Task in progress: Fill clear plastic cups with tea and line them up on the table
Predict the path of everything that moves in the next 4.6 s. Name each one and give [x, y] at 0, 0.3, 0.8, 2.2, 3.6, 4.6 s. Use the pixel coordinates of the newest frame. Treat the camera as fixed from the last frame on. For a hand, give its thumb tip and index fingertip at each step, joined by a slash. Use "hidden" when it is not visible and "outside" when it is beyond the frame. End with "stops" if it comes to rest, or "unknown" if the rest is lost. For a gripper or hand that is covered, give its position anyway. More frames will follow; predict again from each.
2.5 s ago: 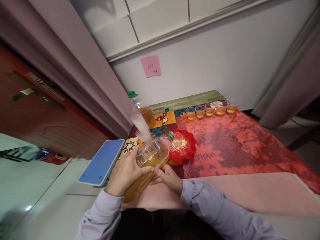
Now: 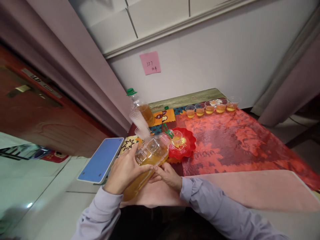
large open tea bottle with green handle: [149, 159] [149, 159] [148, 158] [131, 164] stops
clear plastic cup: [177, 139] [177, 139] [177, 139] [176, 139] [178, 113] hidden
left hand: [150, 164]/[140, 143] [150, 163]/[140, 143] [151, 163]/[140, 143] [136, 172]/[116, 160] [137, 170]/[116, 163] [137, 174]/[114, 167]
right hand: [153, 167]/[147, 167] [152, 168]/[147, 168] [153, 168]/[151, 163] [174, 141]/[177, 128] [175, 113]/[179, 107] [149, 117]/[147, 116]

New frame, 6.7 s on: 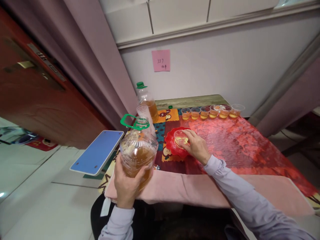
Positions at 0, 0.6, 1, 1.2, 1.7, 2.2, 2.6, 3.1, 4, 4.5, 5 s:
large open tea bottle with green handle: [138, 153] [143, 152] [148, 151] [148, 153] [150, 156] [153, 155] stops
left hand: [146, 164]/[121, 152] [148, 162]/[125, 149] [152, 163]/[129, 148] [153, 164]/[132, 146] [153, 164]/[138, 143] [154, 163]/[142, 142] [152, 162]/[142, 142] [154, 162]/[144, 140] stops
right hand: [181, 142]/[181, 131] [178, 140]/[185, 126] unknown

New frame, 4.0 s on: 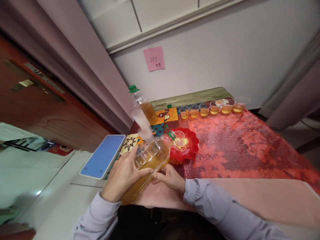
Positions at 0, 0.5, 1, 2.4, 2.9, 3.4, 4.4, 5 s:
large open tea bottle with green handle: [149, 161] [148, 161] [149, 160] [149, 161] [149, 161] [149, 161] [140, 163] [137, 164]
left hand: [149, 167]/[139, 145] [149, 167]/[139, 145] [149, 166]/[138, 145] [149, 166]/[140, 145] [149, 166]/[140, 145] [149, 165]/[140, 145] [143, 173]/[124, 153] [139, 178]/[118, 161]
right hand: [151, 177]/[147, 168] [152, 176]/[147, 168] [152, 176]/[147, 167] [152, 176]/[148, 167] [153, 176]/[148, 167] [153, 175]/[148, 167] [152, 180]/[153, 162] [175, 140]/[177, 132]

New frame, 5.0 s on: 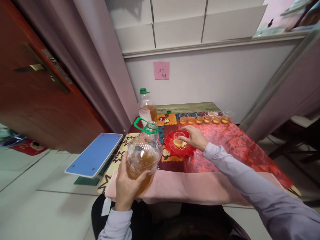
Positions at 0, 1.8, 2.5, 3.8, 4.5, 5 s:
large open tea bottle with green handle: [144, 156] hidden hidden [141, 162] [141, 161] [142, 158]
clear plastic cup: [179, 139] [232, 122] stops
right hand: [178, 139]/[179, 133] [226, 120]/[236, 122] [227, 118]/[240, 116] unknown

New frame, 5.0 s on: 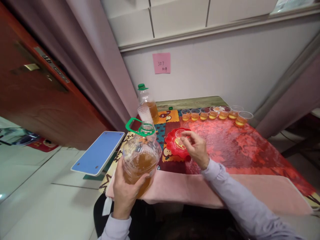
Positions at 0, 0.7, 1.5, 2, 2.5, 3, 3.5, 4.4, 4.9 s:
large open tea bottle with green handle: [141, 159] [149, 161] [151, 158] [153, 156] [154, 156] [154, 154] stops
left hand: [145, 171]/[122, 156] [153, 168]/[136, 148] [154, 163]/[142, 143] [155, 160]/[147, 140] [156, 159]/[147, 139] [157, 158]/[147, 139] [158, 157]/[150, 138] stops
right hand: [179, 139]/[179, 137] [158, 172]/[154, 164] [158, 169]/[151, 168] [161, 166]/[152, 167] [161, 165]/[152, 167] [162, 163]/[153, 166] stops

